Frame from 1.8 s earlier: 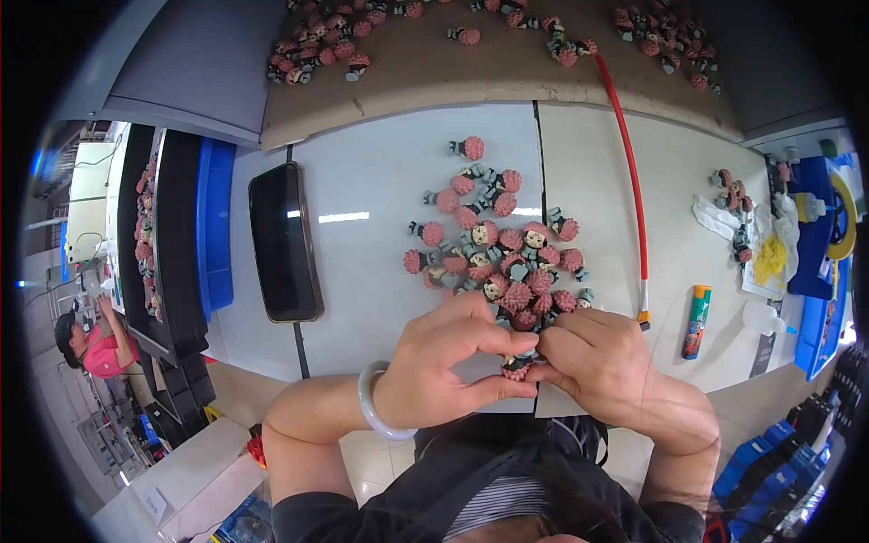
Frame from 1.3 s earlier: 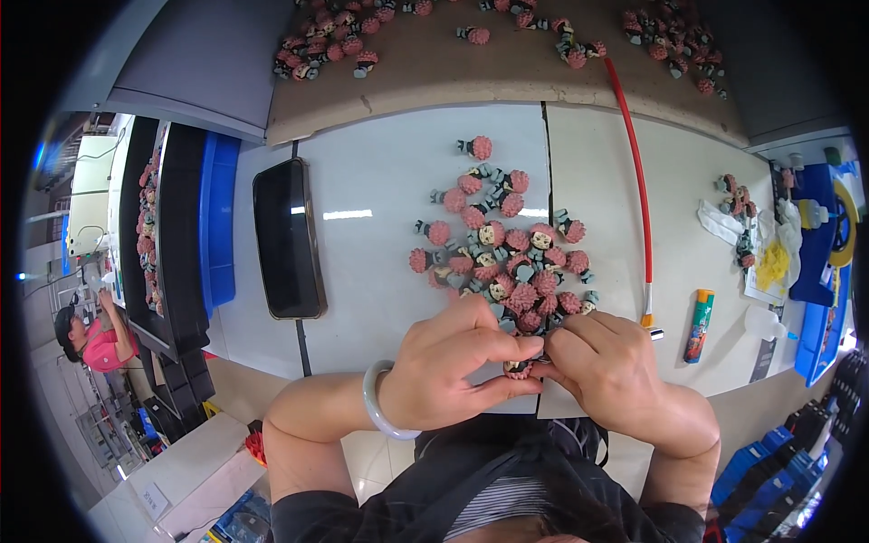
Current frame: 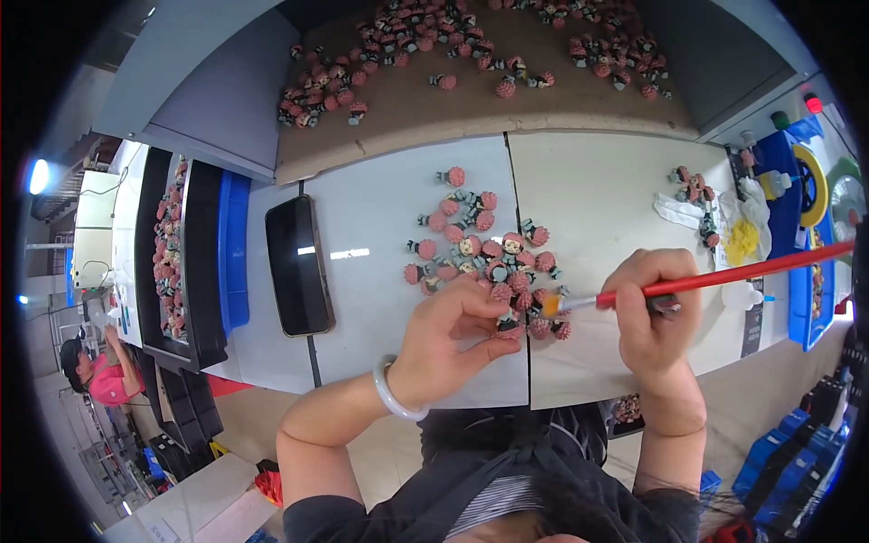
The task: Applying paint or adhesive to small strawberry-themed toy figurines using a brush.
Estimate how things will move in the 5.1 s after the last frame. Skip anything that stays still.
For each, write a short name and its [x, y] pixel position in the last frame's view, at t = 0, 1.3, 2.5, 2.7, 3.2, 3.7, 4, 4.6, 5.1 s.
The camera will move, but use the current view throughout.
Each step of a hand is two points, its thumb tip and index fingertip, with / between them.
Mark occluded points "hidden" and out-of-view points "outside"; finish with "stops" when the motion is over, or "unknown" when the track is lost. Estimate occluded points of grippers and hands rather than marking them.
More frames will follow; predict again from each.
red paintbrush: [693, 282] [611, 200] stops
black tweezers: [663, 305] hidden [570, 339] [558, 323] [568, 341] [561, 381] [556, 403] [720, 358] [808, 312]
pink strawberry figurine: [509, 326] [483, 311] [512, 339] [503, 342] [517, 356] [512, 381] [517, 395] hidden hidden
pink strawberry figurine: [452, 176] [452, 176] [452, 176] [452, 176] [452, 176] [452, 176] [452, 176] [452, 176] [476, 217]
small piece of yellow tape: hidden [809, 235] [521, 345] [501, 345] [511, 364] [517, 382] [521, 394] hidden hidden
left hand: [505, 351]/[500, 313] [482, 336]/[476, 294] [510, 354]/[516, 322] [507, 357]/[510, 325] [510, 380]/[509, 361] [507, 401]/[505, 377] [501, 408]/[489, 366] [453, 275]/[456, 259] [437, 179]/[453, 165]
right hand: [592, 295]/[614, 284] [810, 249]/[813, 246] [524, 354]/[522, 291] [513, 344]/[514, 291] [511, 370]/[526, 329] [522, 384]/[519, 363] [534, 399]/[519, 388] [841, 287]/[843, 284] [835, 296]/[817, 267]

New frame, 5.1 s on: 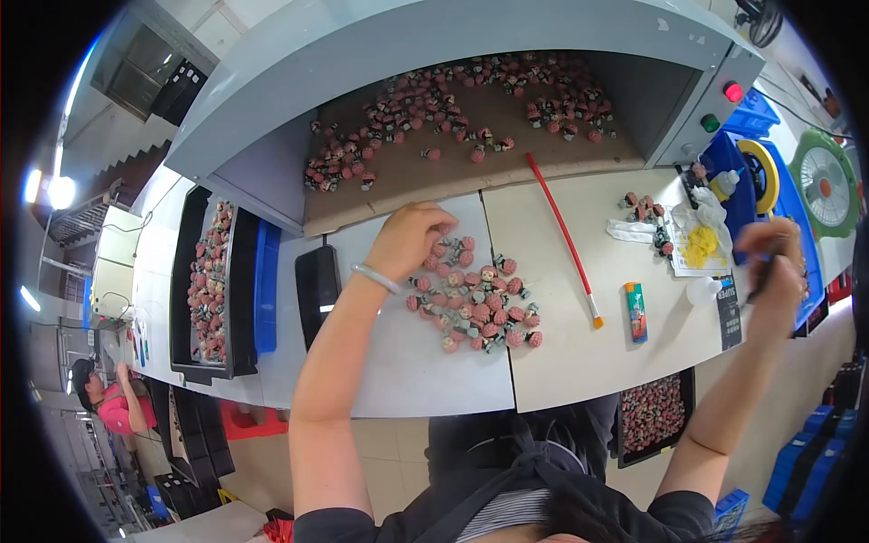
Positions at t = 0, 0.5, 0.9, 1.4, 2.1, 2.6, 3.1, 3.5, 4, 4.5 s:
black tweezers: [760, 277] [541, 275] [528, 289] [513, 306] [513, 313] [514, 318] [512, 319] [512, 319] [512, 318] hidden
pink strawberry figurine: [462, 252] [482, 287] [488, 309] [485, 309] [484, 304] [489, 317] stops
left hand: [435, 229]/[446, 218] [481, 315]/[485, 279] [490, 335]/[488, 291] [492, 341]/[489, 291] [472, 301]/[491, 294] [489, 338]/[493, 306] stops
right hand: [783, 251]/[762, 235] [524, 281]/[532, 276] [530, 291]/[521, 284] [517, 307]/[512, 295] [511, 315]/[512, 297] [505, 335]/[529, 321] stops

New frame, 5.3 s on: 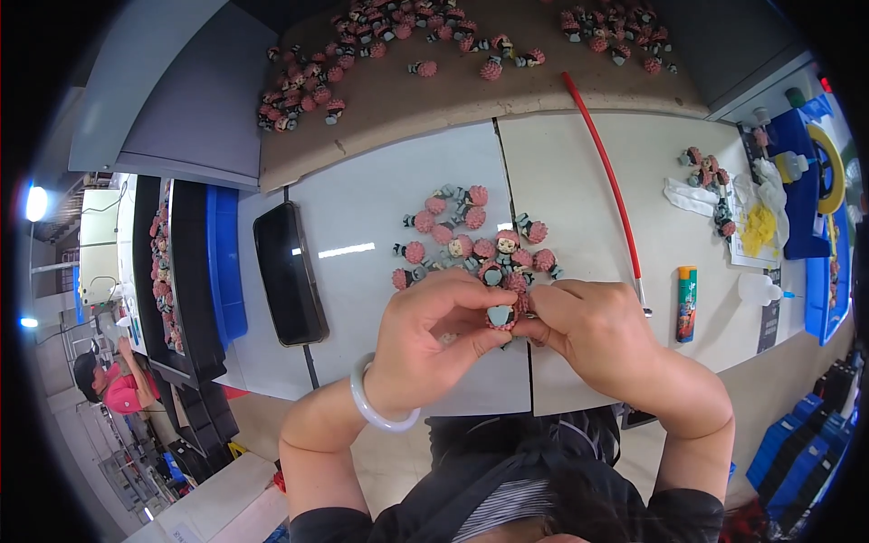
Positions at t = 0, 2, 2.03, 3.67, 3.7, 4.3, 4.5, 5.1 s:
black tweezers: hidden hidden hidden hidden hidden [587, 316] [594, 320] [822, 312]
pink strawberry figurine: [502, 316] [493, 306] [491, 300] [484, 286] [493, 287] [520, 335] [527, 344] hidden
small piece of yellow tape: hidden hidden hidden hidden hidden hidden [529, 346] [580, 431]
left hand: [500, 335]/[507, 296] [495, 326]/[502, 289] [494, 324]/[500, 285] [473, 317]/[468, 264] [487, 322]/[485, 265] [512, 346]/[533, 306] [521, 367]/[539, 317] [519, 409]/[546, 359]
right hand: [522, 329]/[555, 317] [522, 316]/[552, 304] [526, 313]/[554, 301] [834, 271]/[843, 251] [838, 283]/[851, 261] [535, 331]/[539, 280] [531, 343]/[553, 293] [597, 429]/[597, 423]

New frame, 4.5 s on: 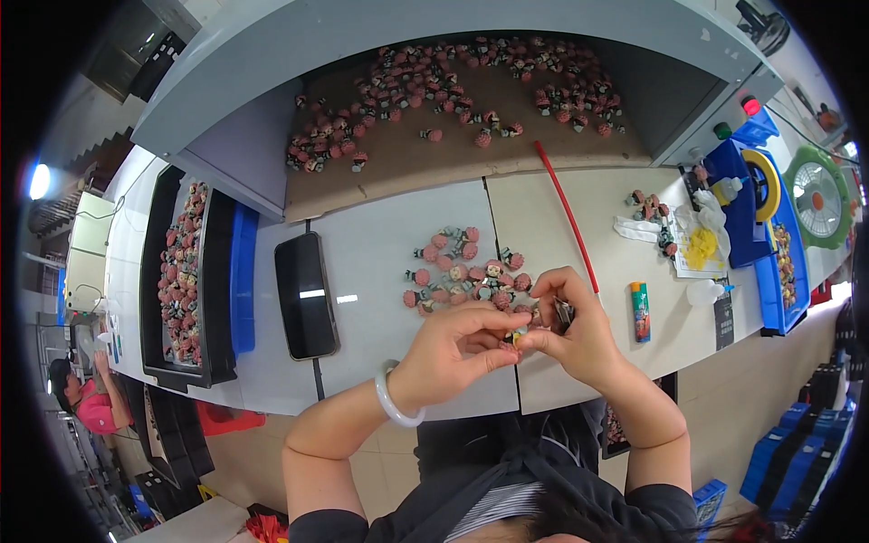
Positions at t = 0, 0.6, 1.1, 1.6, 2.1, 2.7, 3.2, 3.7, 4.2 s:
black tweezers: [563, 315] [762, 290] [828, 277] [551, 263] [550, 315] [549, 315] [556, 305] [547, 300] [591, 248]
pink strawberry figurine: [441, 240] [441, 240] [443, 243] [444, 245] [502, 316] [504, 318] [502, 306] [500, 303] [497, 296]
small piece of yellow tape: [516, 338] [564, 402] hidden hidden hidden hidden hidden hidden hidden
left hand: [511, 354]/[522, 313] [512, 390]/[530, 349] [438, 241]/[429, 238] [449, 256]/[448, 224] [482, 330]/[493, 292] [498, 338]/[504, 288] [491, 330]/[491, 281] [486, 320]/[493, 287] [493, 327]/[494, 279]
right hand: [517, 337]/[531, 297] [578, 401]/[577, 391] [812, 257]/[824, 247] [525, 281]/[519, 250] [516, 332]/[500, 298] [512, 334]/[501, 298] [554, 303]/[539, 289] [544, 291]/[535, 293] [582, 267]/[598, 256]

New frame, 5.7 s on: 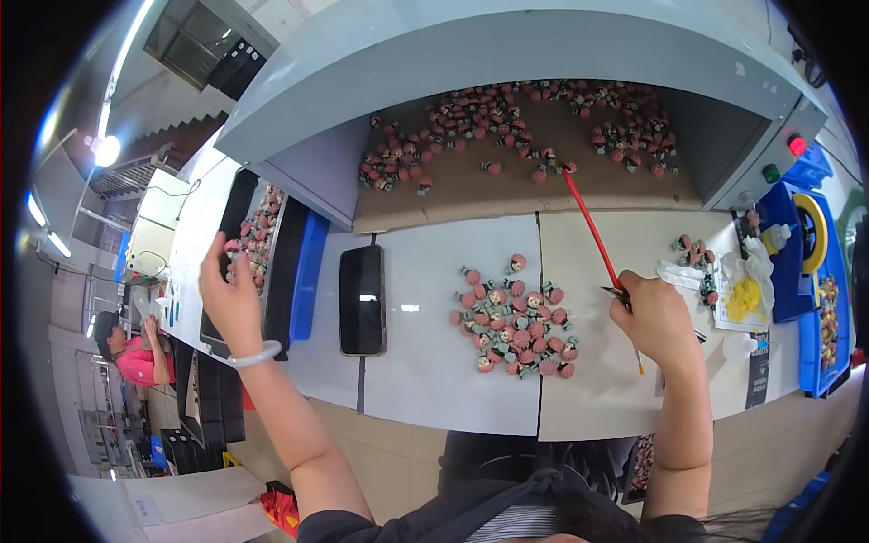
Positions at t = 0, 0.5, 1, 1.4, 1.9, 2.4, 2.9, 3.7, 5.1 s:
red paintbrush: [607, 265] [599, 271] [598, 266] [598, 266] [598, 266] [598, 266] [615, 237] [667, 338] [587, 264]
black tweezers: [621, 296] [610, 284] [605, 295] [601, 304] [597, 310] [613, 297] [623, 293] [596, 322] [614, 305]
pink strawberry figurine: [516, 263] [517, 252] [530, 324] [528, 330] [527, 334] [529, 332] [527, 338] [529, 342] [251, 269]
left hand: [239, 254]/[226, 234] [517, 256]/[520, 242] [527, 347]/[538, 305] [523, 361]/[531, 316] [524, 362]/[523, 323] [528, 362]/[523, 320] [535, 361]/[524, 325] [531, 363]/[522, 327] [267, 266]/[242, 249]
right hand: [621, 301]/[630, 295] [604, 291]/[614, 280] [592, 300]/[603, 288] [587, 312]/[598, 299] [584, 318]/[595, 304] [599, 306]/[613, 291] [611, 292]/[620, 289] [586, 332]/[597, 333] [602, 312]/[617, 306]

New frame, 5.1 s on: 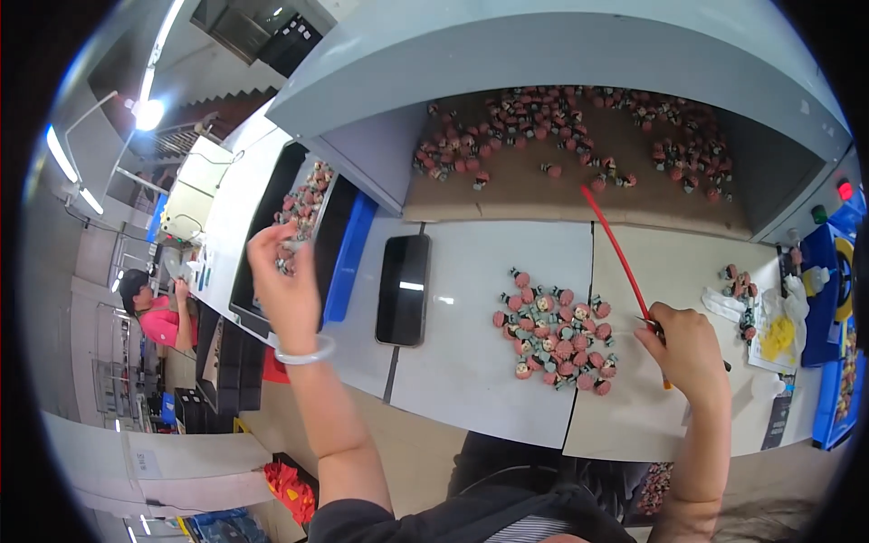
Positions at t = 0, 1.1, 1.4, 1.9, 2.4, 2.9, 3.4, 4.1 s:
black tweezers: [654, 327] [646, 320] [642, 329] [635, 318] [667, 297] [599, 344] [590, 359] [587, 359]
pink strawberry figurine: [520, 278] [567, 328] [572, 336] [571, 344] [570, 339] [568, 335] [570, 352] [569, 357]
left hand: [306, 247]/[281, 228] [564, 349]/[577, 312] [565, 363]/[575, 319] [568, 373]/[583, 331] [569, 362]/[579, 320] [555, 319]/[575, 319] [568, 368]/[581, 332] [566, 385]/[578, 337]
right hand: [642, 333]/[657, 328] [632, 326]/[645, 314] [630, 331]/[644, 319] [629, 329]/[637, 315] [654, 312]/[663, 302] [606, 351]/[598, 332] [581, 367]/[600, 358] [575, 371]/[600, 362]

